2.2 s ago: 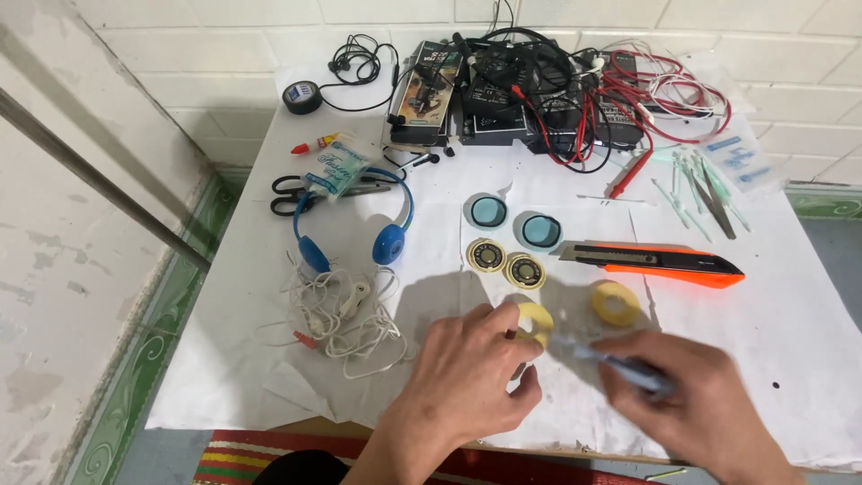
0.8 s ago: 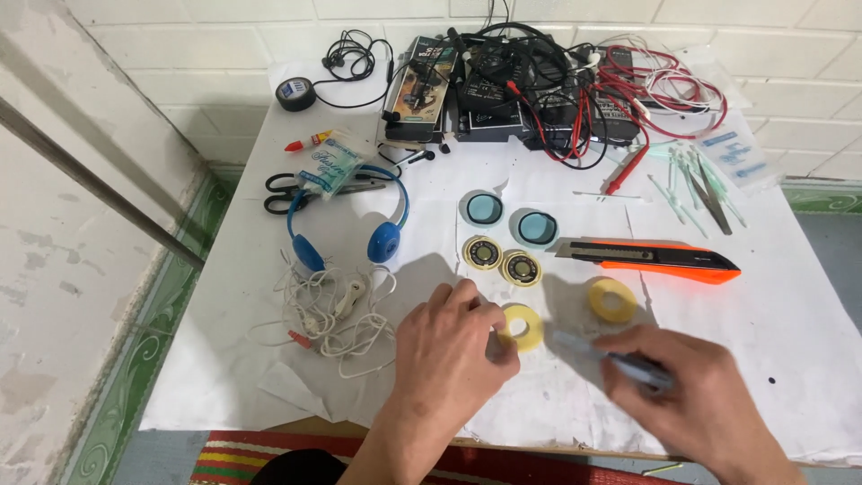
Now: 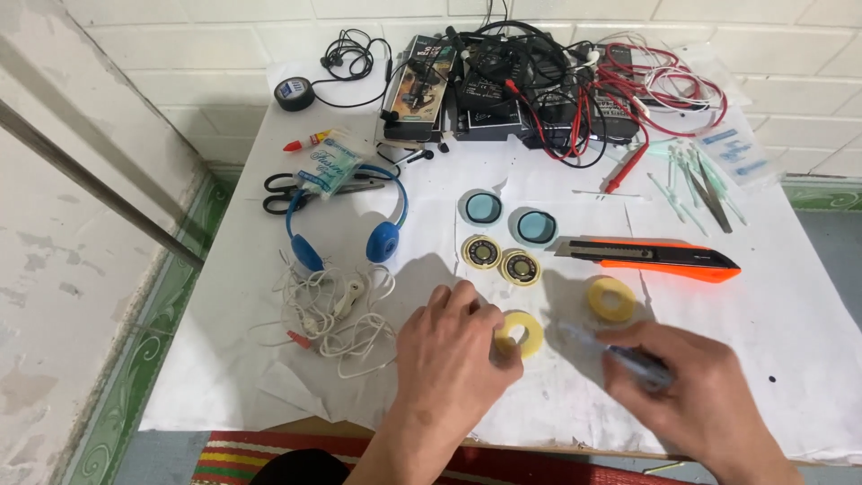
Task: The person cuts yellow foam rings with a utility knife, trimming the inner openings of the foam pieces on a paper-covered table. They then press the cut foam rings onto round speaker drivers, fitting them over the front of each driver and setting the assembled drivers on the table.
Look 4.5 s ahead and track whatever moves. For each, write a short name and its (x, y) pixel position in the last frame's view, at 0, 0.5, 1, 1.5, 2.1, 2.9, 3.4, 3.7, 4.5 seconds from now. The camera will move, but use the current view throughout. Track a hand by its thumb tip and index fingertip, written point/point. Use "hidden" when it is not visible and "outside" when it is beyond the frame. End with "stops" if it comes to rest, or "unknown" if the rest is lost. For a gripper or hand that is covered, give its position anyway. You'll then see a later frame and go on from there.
light blue toothbrush: (617, 354) (605, 371) (627, 354) (601, 372) (622, 364) (643, 357) (638, 361) (633, 359) (645, 357)
yellow foam ring: (519, 334) (506, 341) (515, 339) (530, 329) (539, 323) (530, 326) (554, 340) (552, 338) (490, 302)
yellow foam ring: (612, 299) (612, 299) (612, 299) (612, 299) (612, 299) (612, 299) (612, 299) (612, 299) (588, 323)
left hand: (506, 346)/(492, 324) (497, 335)/(518, 316) (499, 349)/(503, 327) (508, 345)/(498, 325) (526, 331)/(507, 323) (504, 337)/(511, 310) (540, 361)/(541, 355) (524, 358)/(530, 353) (500, 343)/(491, 325)
right hand: (614, 379)/(605, 345) (607, 400)/(593, 367) (626, 382)/(618, 345) (605, 402)/(590, 370) (627, 393)/(616, 360) (647, 385)/(631, 348) (638, 388)/(624, 355) (641, 386)/(625, 353) (652, 382)/(633, 352)

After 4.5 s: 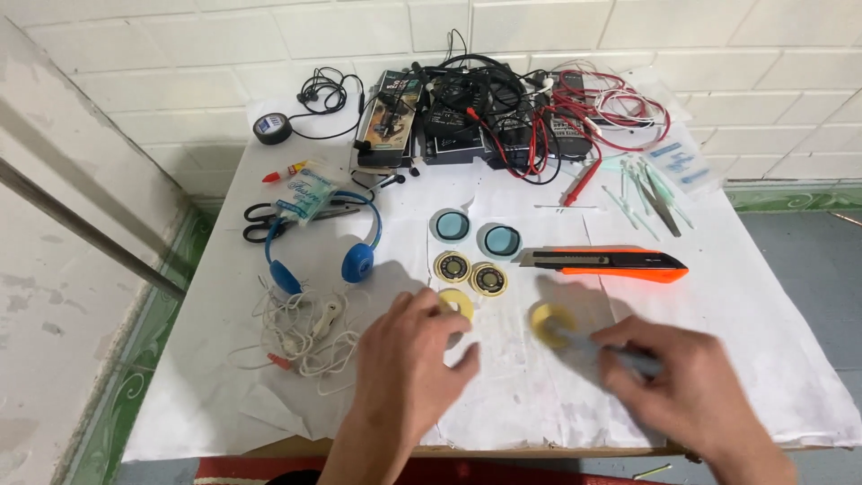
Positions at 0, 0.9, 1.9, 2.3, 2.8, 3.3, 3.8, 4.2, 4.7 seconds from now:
light blue toothbrush: (606, 352) (624, 346) (623, 368) (627, 359) (655, 349) (621, 363) (602, 359) (626, 357) (589, 375)
yellow foam ring: (552, 323) (528, 331) (541, 339) (540, 337) (537, 336) (511, 325) (512, 328) (515, 324) (514, 349)
left hand: (470, 348)/(461, 332) (513, 375)/(518, 361) (521, 363)/(518, 359) (518, 367)/(522, 357) (519, 360)/(521, 353) (485, 336)/(488, 334) (503, 338)/(496, 336) (497, 339)/(488, 332) (499, 359)/(489, 348)
right hand: (615, 375)/(596, 348) (629, 370)/(613, 337) (628, 389)/(612, 361) (633, 381)/(613, 351) (651, 372)/(630, 342) (626, 388)/(608, 357) (607, 382)/(589, 350) (634, 380)/(615, 349) (600, 403)/(575, 370)

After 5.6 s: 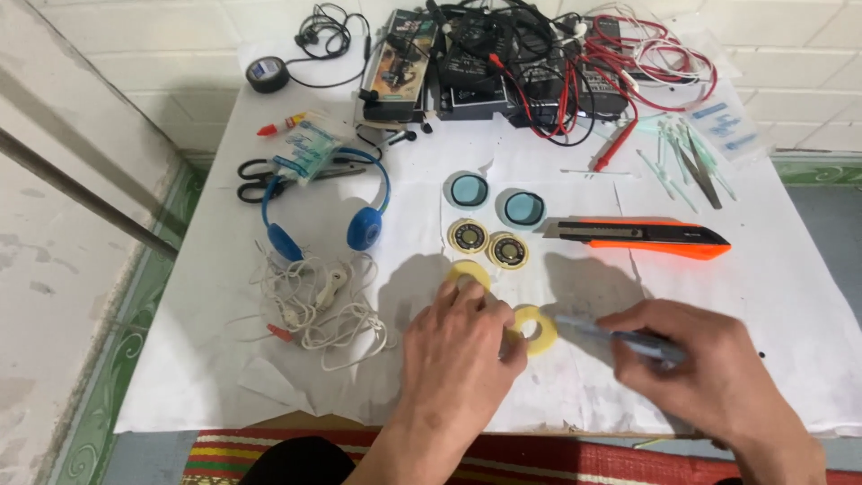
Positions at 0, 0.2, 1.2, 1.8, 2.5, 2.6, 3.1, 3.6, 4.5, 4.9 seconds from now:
light blue toothbrush: (620, 337) (631, 352) (647, 340) (581, 344) (635, 329) (614, 346) (629, 347) (622, 342) (627, 336) (593, 326)
yellow foam ring: (467, 278) (467, 278) (467, 278) (467, 278) (467, 278) (467, 278) (467, 278) (472, 283) (519, 322) (518, 319)
yellow foam ring: (531, 329) (529, 329) (525, 322) (527, 322) (525, 321) (526, 320) (537, 315) (548, 308) (562, 297) (559, 297)
left hand: (511, 340)/(500, 328) (512, 342)/(499, 327) (494, 316)/(493, 311) (513, 356)/(506, 348) (511, 355)/(504, 348) (510, 355)/(505, 347) (499, 340)/(500, 320) (468, 313)/(458, 289) (484, 318)/(476, 309) (509, 366)/(500, 348)
right hand: (625, 369)/(606, 332) (641, 382)/(622, 351) (646, 363)/(631, 329) (591, 376)/(570, 339) (643, 356)/(622, 322) (623, 370)/(603, 347) (634, 372)/(611, 344) (632, 367)/(611, 337) (629, 356)/(611, 326) (595, 352)/(577, 316)

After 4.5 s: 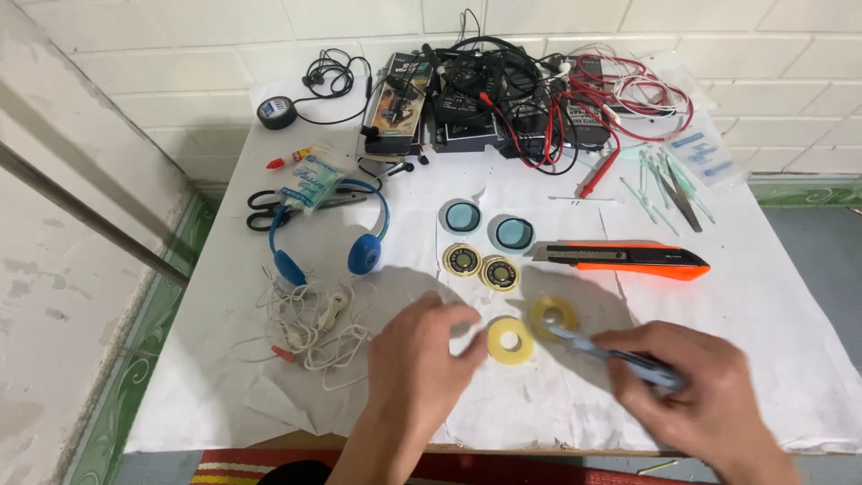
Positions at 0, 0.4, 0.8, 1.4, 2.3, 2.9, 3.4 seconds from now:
light blue toothbrush: (617, 356) (585, 347) (574, 356) (598, 371) (589, 357) (594, 349) (546, 350)
yellow foam ring: (509, 341) (509, 340) (501, 330) (501, 329) (501, 324) (494, 318) (493, 317)
left hand: (479, 339)/(472, 330) (504, 386)/(496, 368) (488, 354)/(480, 352) (484, 355)/(479, 351) (500, 362)/(495, 355) (490, 362)/(485, 350) (490, 363)/(484, 357)
right hand: (620, 376)/(601, 346) (587, 371)/(570, 337) (578, 380)/(561, 345) (605, 386)/(588, 366) (598, 383)/(572, 346) (595, 373)/(572, 336) (552, 373)/(531, 342)

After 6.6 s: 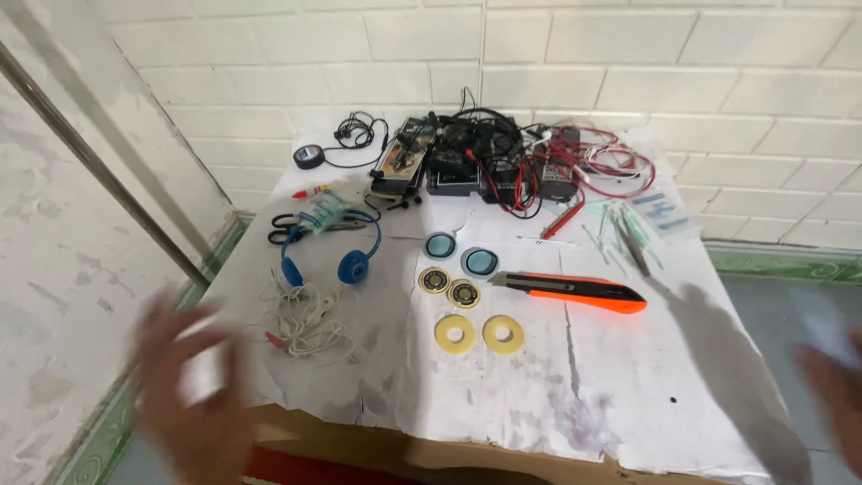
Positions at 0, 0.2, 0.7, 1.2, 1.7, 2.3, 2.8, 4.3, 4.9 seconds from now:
light blue toothbrush: (827, 330) (688, 305) (648, 307) stops
plastic packet of cotton swabs: (326, 209) (326, 209) (326, 209) (326, 209) (326, 209) (321, 192) (367, 149) (311, 205) (305, 218)
left hand: (235, 334)/(225, 335) (413, 288)/(380, 303) (372, 266)/(363, 221) (317, 164)/(309, 147) (340, 208)/(303, 200) (333, 212)/(302, 197) (368, 188)/(372, 144) (352, 196)/(321, 205) (330, 214)/(313, 215)
right hand: (810, 365)/(807, 361) (686, 324)/(701, 321) (654, 349)/(664, 285) (565, 173)/(587, 146) (634, 139)/(640, 133) (606, 184)/(622, 162) (568, 153)/(562, 147) (506, 197)/(512, 191) (532, 220)/(537, 204)

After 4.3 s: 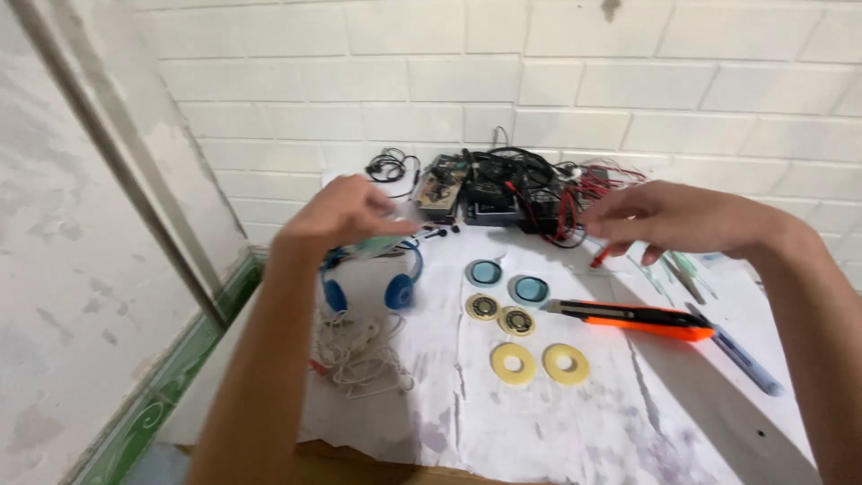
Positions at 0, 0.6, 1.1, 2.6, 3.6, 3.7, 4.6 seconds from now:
light blue toothbrush: (737, 352) (737, 352) (737, 352) (615, 372) (698, 332) (742, 317) hidden
plastic packet of cotton swabs: (381, 237) (367, 252) (366, 259) (373, 273) (373, 273) (373, 273) hidden
left hand: (417, 230)/(382, 239) (390, 248)/(367, 250) (388, 256)/(371, 251) (553, 434)/(548, 386) (562, 443)/(567, 381) (528, 367)/(538, 322) (470, 252)/(472, 226)
right hand: (594, 230)/(585, 227) (611, 255)/(604, 241) (726, 214)/(713, 212) (658, 410)/(643, 383) (744, 355)/(710, 304) (776, 331)/(773, 321) (584, 278)/(584, 272)

